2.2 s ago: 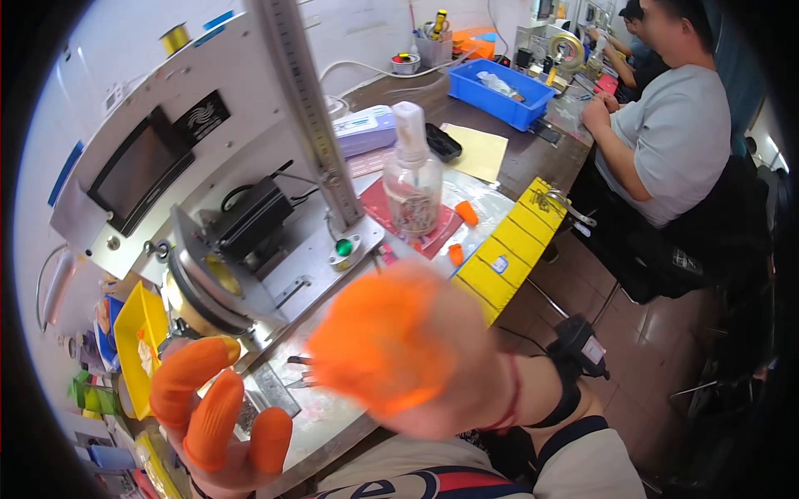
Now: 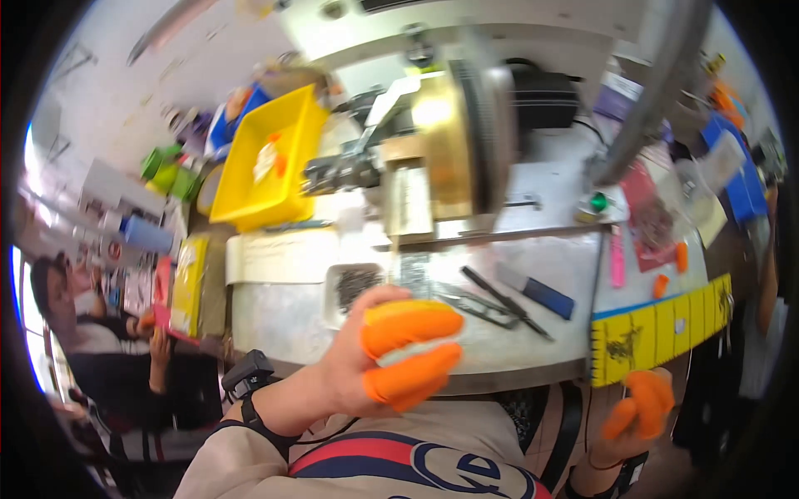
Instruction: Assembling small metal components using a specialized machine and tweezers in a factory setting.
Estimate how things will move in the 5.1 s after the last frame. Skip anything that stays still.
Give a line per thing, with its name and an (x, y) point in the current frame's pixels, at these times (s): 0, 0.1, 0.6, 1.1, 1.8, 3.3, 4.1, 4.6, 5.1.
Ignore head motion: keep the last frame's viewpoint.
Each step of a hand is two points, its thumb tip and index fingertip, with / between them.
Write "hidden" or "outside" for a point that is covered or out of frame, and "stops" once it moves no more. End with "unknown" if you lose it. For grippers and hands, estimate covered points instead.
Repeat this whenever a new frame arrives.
small dark metal fishing hook: hidden hidden hidden hidden (356, 277) (303, 138) hidden hidden hidden
left hand: (432, 368)/(462, 354) (346, 324)/(349, 303) (334, 305)/(336, 283) (355, 313)/(354, 288) (352, 313)/(344, 285) (304, 156)/(286, 130) (312, 269)/(315, 255) (368, 183)/(363, 172) (373, 183)/(369, 167)
right hand: (625, 402)/(632, 389) (513, 388)/(530, 379) (369, 302)/(363, 283) (372, 306)/(364, 286) (368, 302)/(360, 287) (383, 152)/(385, 135) (299, 342)/(289, 315) (386, 187)/(389, 178) (386, 176)/(386, 182)

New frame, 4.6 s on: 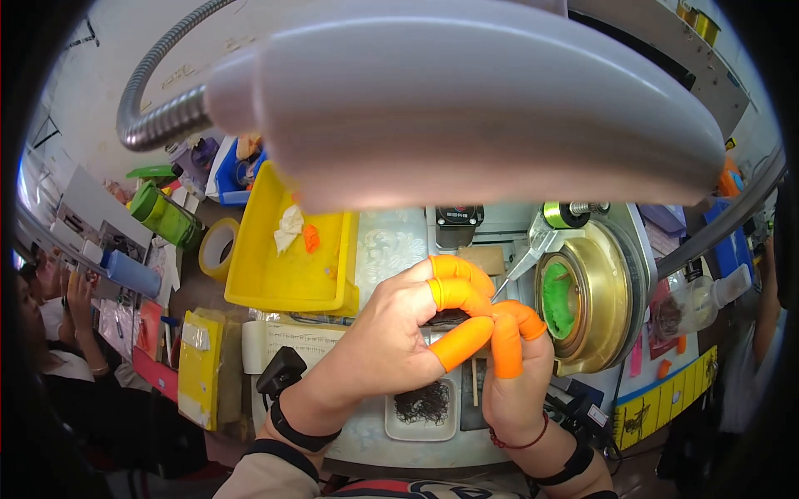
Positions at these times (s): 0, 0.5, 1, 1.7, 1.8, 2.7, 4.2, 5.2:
left hand: (480, 328)/(478, 319) (482, 326)/(483, 312) (450, 312)/(469, 280) (455, 312)/(472, 293) (459, 313)/(473, 295) (453, 314)/(472, 300) (459, 308)/(477, 293) (455, 309)/(476, 290)
right hand: (489, 326)/(487, 313) (488, 313)/(484, 316) (492, 308)/(489, 310) (478, 308)/(480, 311) (478, 309)/(480, 310) (482, 310)/(480, 306) (494, 293)/(480, 277) (415, 318)/(449, 256)

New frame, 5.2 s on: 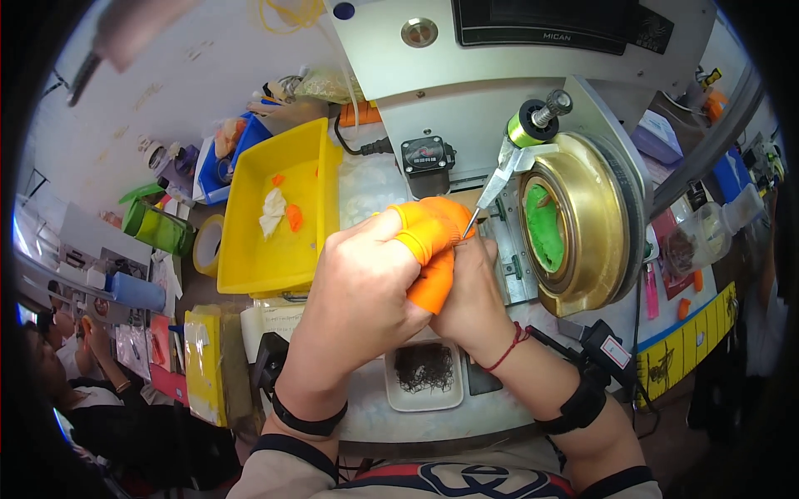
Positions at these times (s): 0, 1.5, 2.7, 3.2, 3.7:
left hand: (431, 257)/(447, 231) (390, 218)/(408, 233) (671, 397)/(699, 381) (667, 378)/(685, 366) (678, 359)/(686, 353)
right hand: (400, 279)/(423, 207) (550, 397)/(551, 390) (679, 372)/(684, 364) stops

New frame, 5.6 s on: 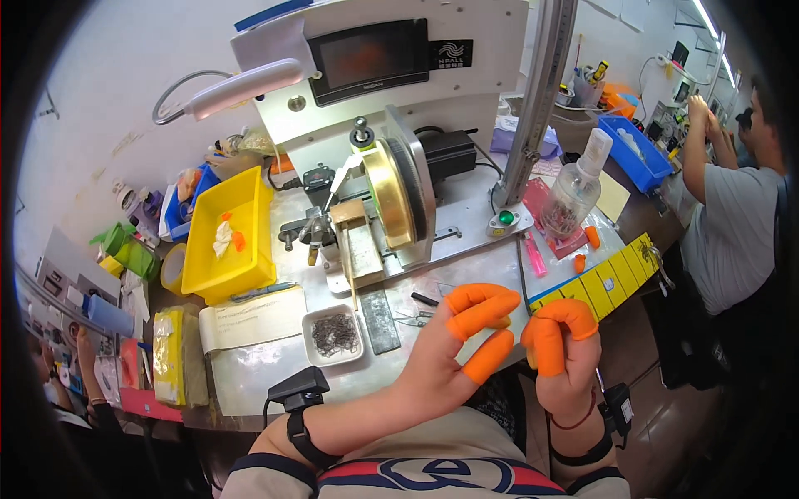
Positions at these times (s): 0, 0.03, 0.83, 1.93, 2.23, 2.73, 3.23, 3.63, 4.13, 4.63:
left hand: (505, 343)/(518, 307) (499, 341)/(513, 302) (365, 301)/(353, 270) (303, 268)/(307, 252) (321, 275)/(324, 257) (329, 278)/(331, 259) (358, 268)/(357, 232) (398, 212)/(412, 197) (398, 217)/(402, 199) (271, 256)/(272, 238)
right hand: (535, 325)/(537, 316) (530, 330)/(529, 321) (576, 91)/(568, 84) (591, 85)/(581, 80) (558, 168)/(552, 166) (530, 183)/(523, 180) (478, 212)/(474, 199) (445, 207)/(437, 197) (444, 181)/(429, 170) (484, 193)/(477, 187)

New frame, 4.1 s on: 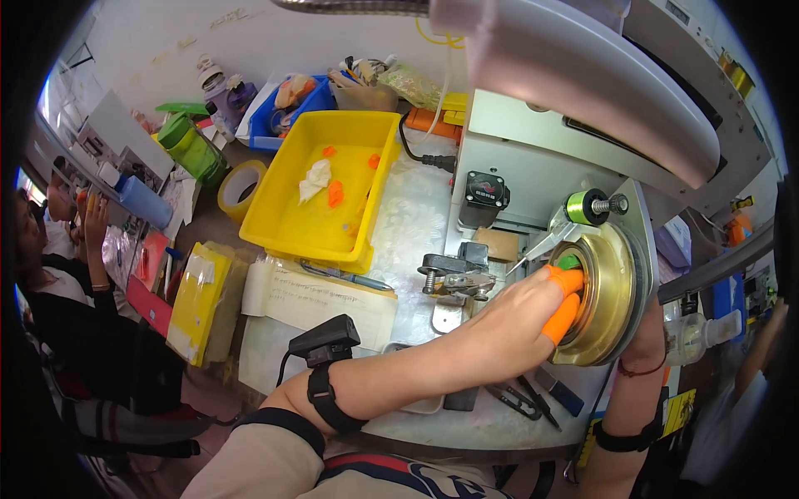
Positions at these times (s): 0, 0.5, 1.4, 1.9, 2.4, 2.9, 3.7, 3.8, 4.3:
left hand: (564, 315)/(576, 290) (391, 279)/(403, 258) (406, 293)/(419, 278) (367, 219)/(387, 185) (482, 252)/(512, 238) (466, 355)/(480, 342) (483, 271)/(523, 257) (489, 269)/(520, 255) (464, 427)/(477, 423)
right hand: (621, 294)/(609, 262) (634, 314)/(630, 298) (636, 337)/(642, 316) (463, 293)/(483, 248) (483, 257)/(483, 239) (499, 332)/(498, 297) (488, 244)/(489, 227) (487, 245)/(489, 227) (470, 392)/(475, 362)

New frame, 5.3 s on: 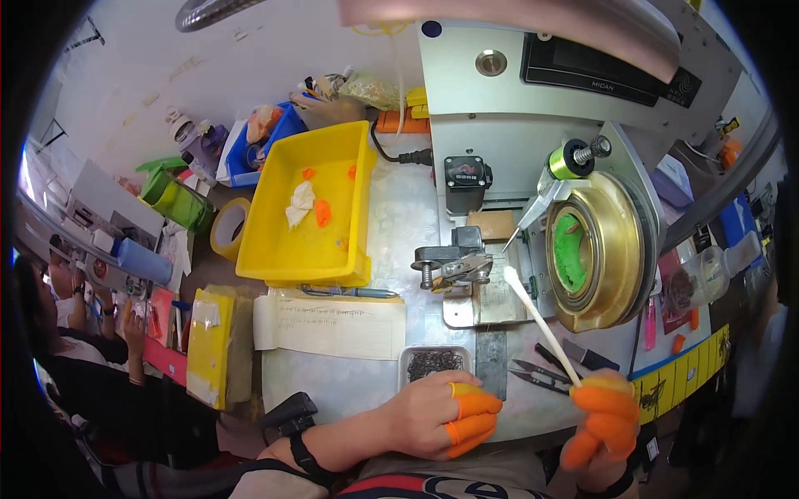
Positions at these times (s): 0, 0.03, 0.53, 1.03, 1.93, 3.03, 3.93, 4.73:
long wooden cotton swab: (543, 327) (545, 329) (527, 344) (476, 330) (480, 336) stops
metal thread snips: (539, 377) (539, 377) (539, 377) (539, 377) (523, 369) (490, 412) stops
left hand: (487, 425)/(491, 420) (486, 425)/(490, 420) (482, 427)/(489, 420) (481, 429)/(489, 419) (296, 237)/(301, 221) (413, 267)/(431, 235) (457, 281)/(461, 257) (443, 311)/(433, 300)
right hand: (571, 426)/(579, 415) (572, 429)/(576, 422) (544, 436)/(552, 435) (490, 378)/(483, 347) (540, 390)/(539, 373) (497, 425)/(500, 415) (490, 420)/(492, 406) (491, 422)/(491, 408)

